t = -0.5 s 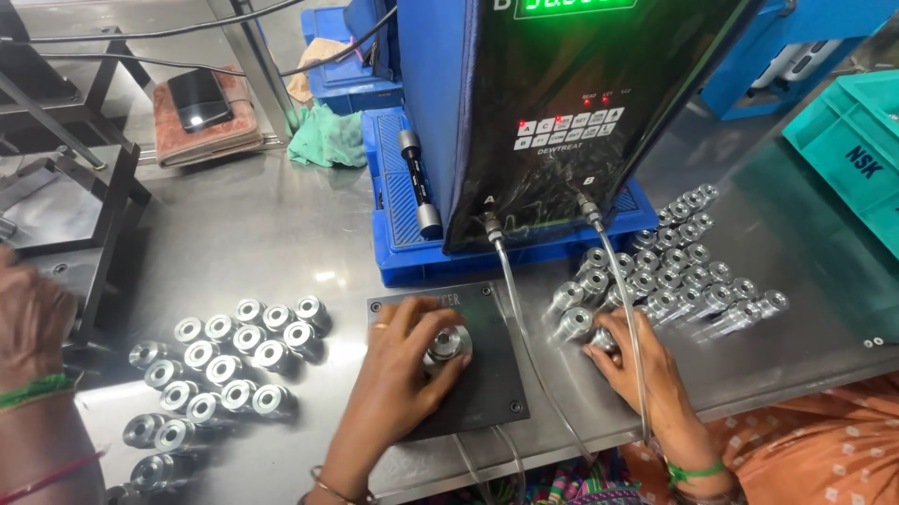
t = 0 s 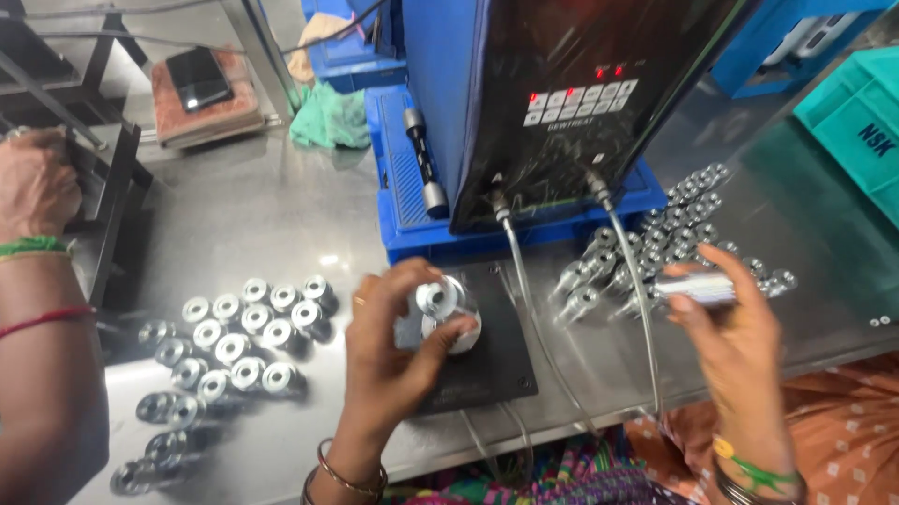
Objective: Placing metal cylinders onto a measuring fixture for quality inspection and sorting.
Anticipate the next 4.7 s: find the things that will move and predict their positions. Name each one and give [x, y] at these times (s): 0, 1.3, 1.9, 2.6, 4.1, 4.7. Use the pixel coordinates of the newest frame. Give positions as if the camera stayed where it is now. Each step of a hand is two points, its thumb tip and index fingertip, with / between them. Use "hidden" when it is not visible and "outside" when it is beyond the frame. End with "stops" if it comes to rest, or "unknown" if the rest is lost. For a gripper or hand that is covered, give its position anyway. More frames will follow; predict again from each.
shiny metal cylinder: [437, 299] [308, 355] stops
shiny metal cylinder: [697, 288] [461, 318] [469, 318] [487, 320] [479, 328] [463, 324]
shiny metal cylinder: [577, 303] [577, 303] [592, 313] [610, 301] [607, 313] [581, 311]
left hand: [470, 326]/[443, 282] [480, 317]/[462, 293] [485, 324]/[471, 293] [510, 325]/[490, 302] [486, 350]/[495, 311] [477, 341]/[473, 298]
right hand: [670, 300]/[694, 254] [562, 330]/[567, 298] [576, 323]/[588, 290] [594, 312]/[603, 283] [588, 322]/[602, 290] [562, 328]/[563, 283]

